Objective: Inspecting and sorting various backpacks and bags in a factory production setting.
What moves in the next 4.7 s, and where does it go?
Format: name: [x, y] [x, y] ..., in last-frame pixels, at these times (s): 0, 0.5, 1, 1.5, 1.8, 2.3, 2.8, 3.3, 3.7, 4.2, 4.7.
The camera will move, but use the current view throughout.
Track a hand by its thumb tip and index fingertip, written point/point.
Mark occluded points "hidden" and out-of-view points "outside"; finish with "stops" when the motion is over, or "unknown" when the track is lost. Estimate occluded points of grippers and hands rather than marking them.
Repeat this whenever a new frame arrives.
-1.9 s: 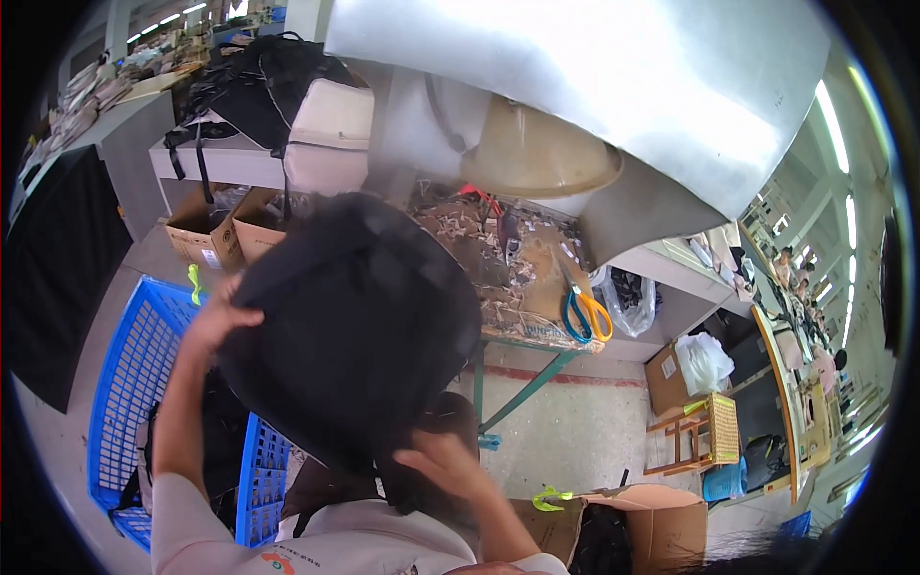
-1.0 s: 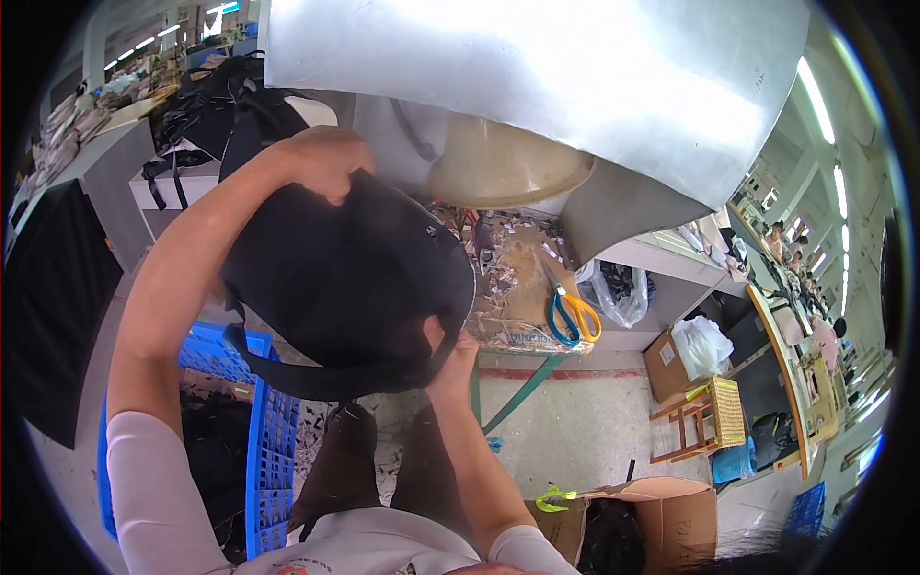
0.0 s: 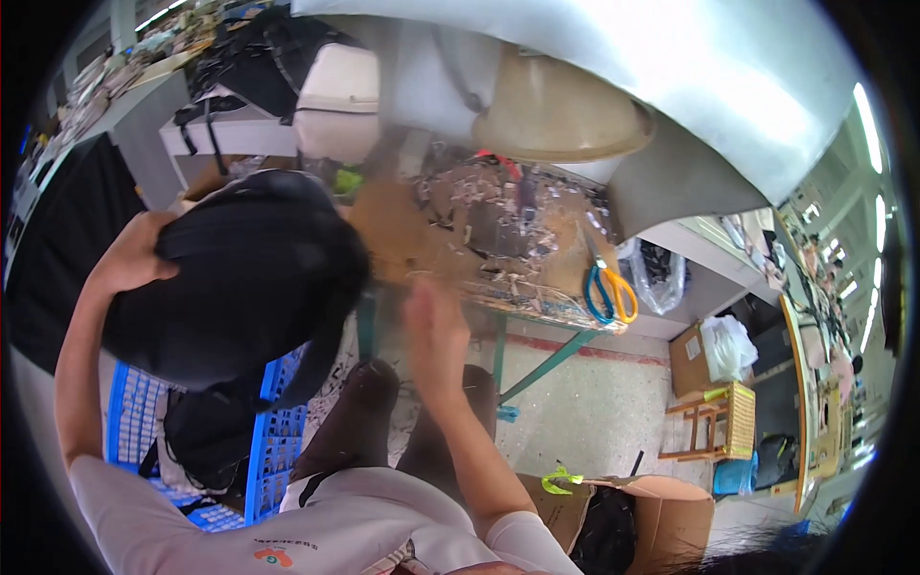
beige and black backpack: [237, 287] [223, 328] [294, 329] [323, 321] [368, 306] [420, 293] [426, 303] [434, 311] [315, 398] [175, 305] [331, 273]
left hand: [181, 274]/[191, 236] [230, 305]/[224, 307] [216, 281]/[217, 252] [247, 269]/[257, 247] [312, 197]/[313, 194] [370, 176]/[365, 174] [385, 195]/[383, 193] [368, 219]/[361, 188] [253, 364]/[289, 312] [85, 317]/[89, 298] [229, 320]/[233, 275]
right hand: [398, 314]/[414, 286] [245, 428]/[253, 355] [411, 378]/[414, 337] [433, 367]/[454, 328] [474, 334]/[474, 339] [521, 307]/[521, 313] [526, 331]/[523, 335] [525, 351]/[523, 343] [326, 332]/[332, 316] [309, 447]/[298, 412] [484, 325]/[482, 321]

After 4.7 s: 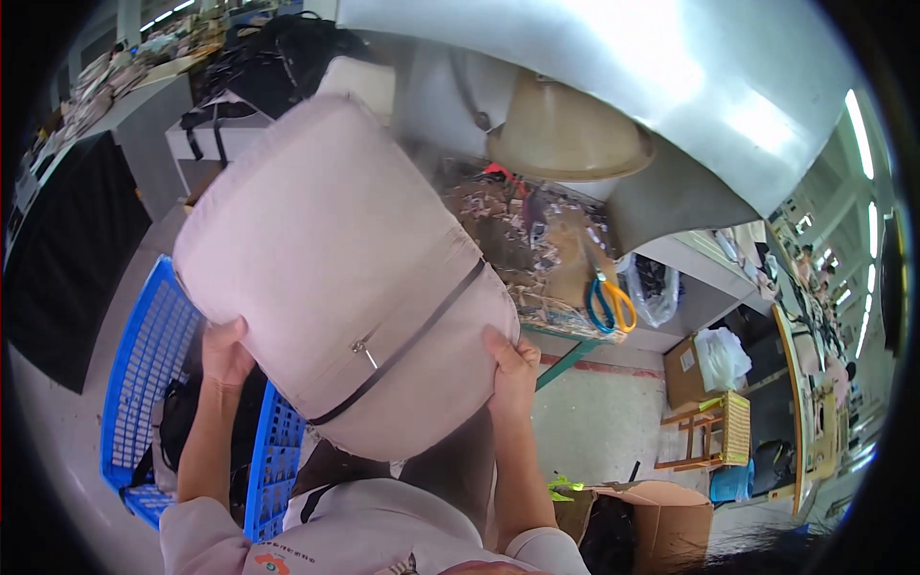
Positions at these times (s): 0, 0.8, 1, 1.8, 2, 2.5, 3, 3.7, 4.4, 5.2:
beige and black backpack: [345, 280] [403, 275] [405, 277] [419, 291] [419, 297] [148, 307] [219, 423] stops
beige and black backpack: hidden hidden hidden hidden hidden hidden [582, 561] [573, 558] [619, 526] [513, 415]
left hand: [240, 325]/[243, 281] [308, 309]/[309, 280] [312, 312]/[313, 281] [336, 331]/[341, 298] [336, 336]/[340, 303] [218, 379]/[225, 380] [188, 402]/[185, 404] [255, 389]/[257, 380] [561, 527]/[599, 488] [437, 395]/[475, 348]
right hand: [491, 333]/[488, 329] [534, 311]/[533, 311] [538, 313]/[535, 310] [557, 337]/[553, 332] [558, 346]/[552, 341] [490, 420]/[488, 406] outside outside [595, 551]/[603, 545] [555, 517]/[564, 488]

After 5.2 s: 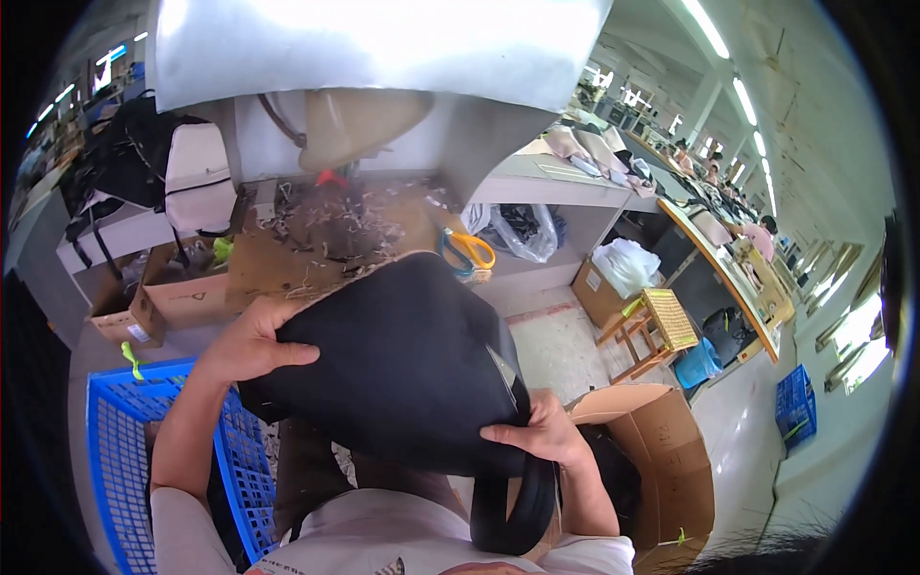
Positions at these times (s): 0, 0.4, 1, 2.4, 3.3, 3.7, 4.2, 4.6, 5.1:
beige and black backpack: [395, 367] [299, 389] [232, 340] [313, 389] [315, 400] [315, 401] [318, 405] stops
orange and teal scissors: [460, 247] [460, 247] [460, 247] [454, 238] [429, 348] [432, 351] [427, 353] stops
left hand: [313, 366]/[330, 317] [203, 391]/[195, 351] [126, 353]/[118, 314] [282, 366]/[280, 351] [293, 375]/[291, 357] [295, 375]/[293, 355] [298, 376]/[302, 351] [305, 376]/[305, 354] [310, 382]/[304, 362]
right hand: [484, 444]/[482, 416] [362, 414]/[351, 384] [363, 342]/[374, 299] [466, 254]/[475, 242] [437, 379]/[423, 325] [436, 377]/[432, 333] [430, 384]/[424, 337] [422, 379]/[427, 340] [422, 379]/[426, 340]

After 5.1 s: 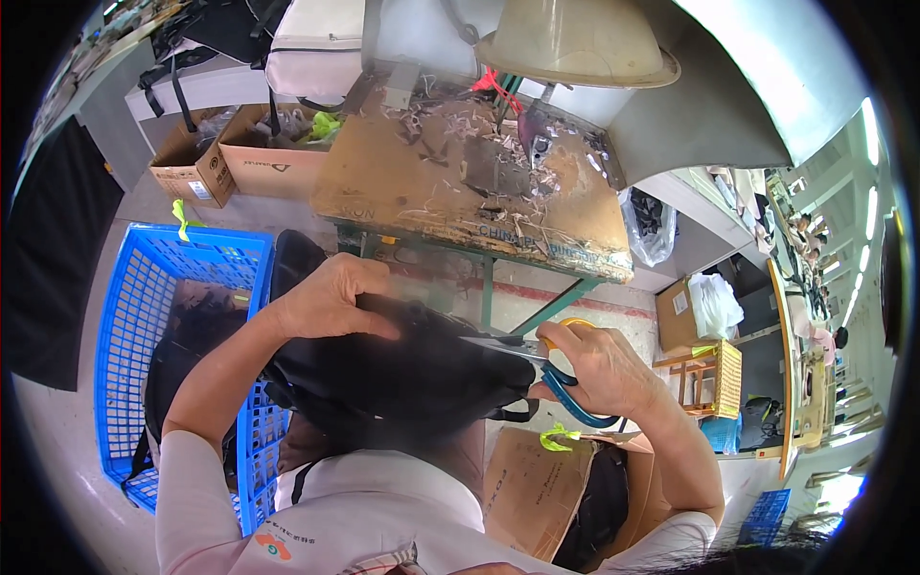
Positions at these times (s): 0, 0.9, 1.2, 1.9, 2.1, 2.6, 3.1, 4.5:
beige and black backpack: [395, 371] [388, 356] [369, 346] [376, 175] [376, 172] [380, 203] [351, 239] [400, 256]
orange and teal scissors: [552, 359] [536, 353] [523, 327] [546, 234] [548, 234] [556, 281] [596, 246] [549, 297]
left hand: [398, 341]/[399, 313] [369, 320]/[372, 279] [261, 287]/[255, 272] [322, 64]/[323, 43] [329, 62]/[329, 43] [341, 87]/[343, 66] [288, 245]/[295, 204] [322, 201]/[329, 192]
right hand: [534, 387]/[558, 344] [500, 376]/[515, 329] [487, 336]/[509, 303] [517, 216]/[520, 210] [515, 215]/[520, 210] [530, 263]/[529, 247] [527, 247]/[575, 192] [515, 286]/[547, 270]

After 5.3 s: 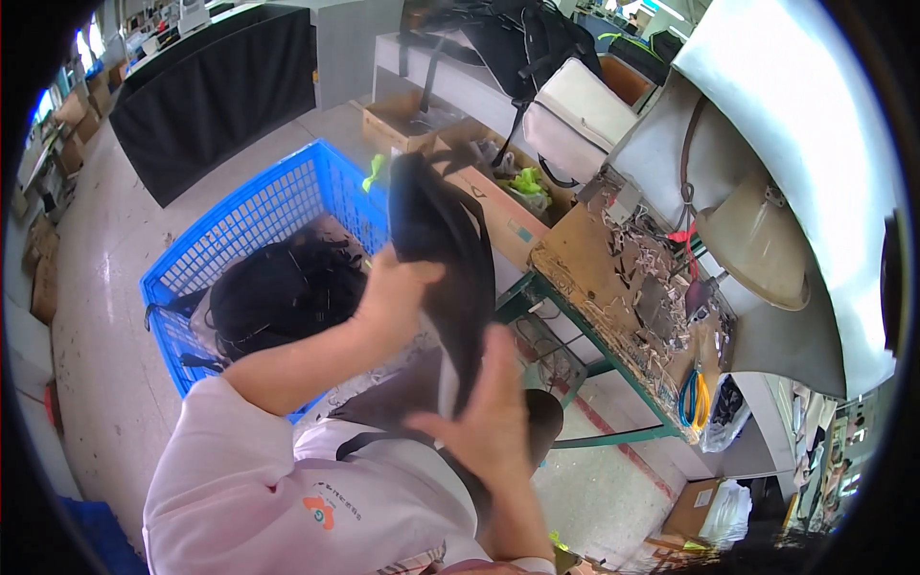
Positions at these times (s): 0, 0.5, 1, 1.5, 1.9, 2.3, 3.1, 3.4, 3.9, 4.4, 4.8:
beige and black backpack: [446, 273] [551, 323] [583, 339] [592, 339] [598, 332] [590, 335] [445, 238] [543, 285] [586, 297] [586, 300] [578, 303]
left hand: [441, 269]/[442, 245] [483, 228]/[479, 196] [549, 242]/[553, 226] [551, 245]/[557, 228] [550, 233]/[553, 218] [546, 259]/[559, 200] [326, 218]/[329, 183] [433, 275]/[455, 232] [489, 300]/[507, 267] [488, 311]/[503, 278] [477, 308]/[492, 278]
right hand: [452, 390]/[515, 330] [598, 390]/[601, 367] [641, 387]/[639, 376] [649, 385]/[646, 377] [658, 364]/[653, 358] [636, 385]/[633, 377] [460, 405]/[462, 387] [609, 390]/[614, 379] [649, 382]/[657, 368] [651, 383]/[659, 371] [653, 363]/[659, 354]

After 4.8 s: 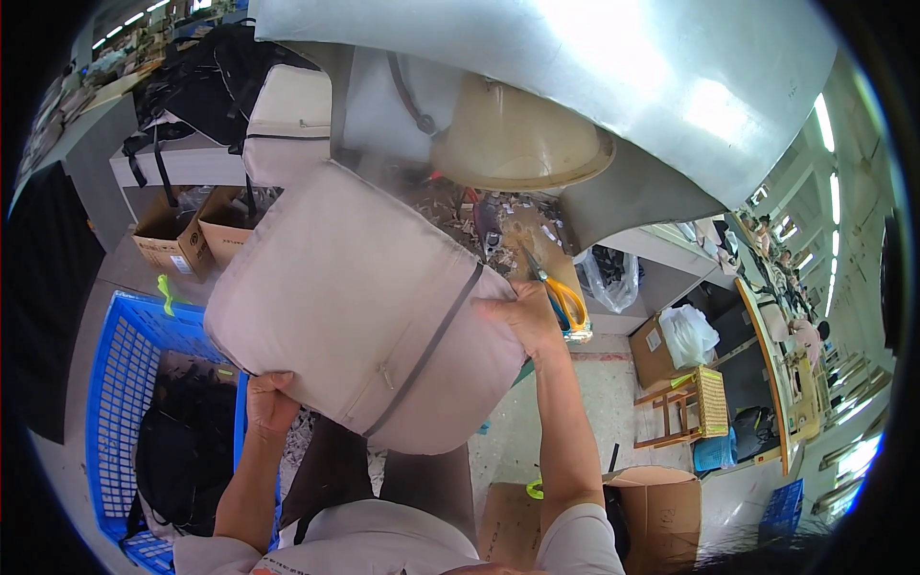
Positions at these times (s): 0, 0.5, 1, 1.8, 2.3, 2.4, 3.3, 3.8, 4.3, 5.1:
beige and black backpack: [367, 309] [368, 309] [360, 321] [359, 329] [382, 318] [382, 318] [350, 335] [127, 379] [192, 449] hidden
left hand: [288, 380]/[286, 339] [291, 379]/[291, 342] [293, 385]/[295, 350] [297, 380]/[313, 365] unknown
right hand: [480, 309]/[481, 295] [483, 309]/[489, 294] [484, 324]/[491, 310] [466, 334]/[494, 337] [488, 298]/[499, 299] [487, 299]/[500, 299] [472, 339]/[477, 331] [342, 429]/[343, 397] [594, 546]/[592, 546] [542, 569]/outside

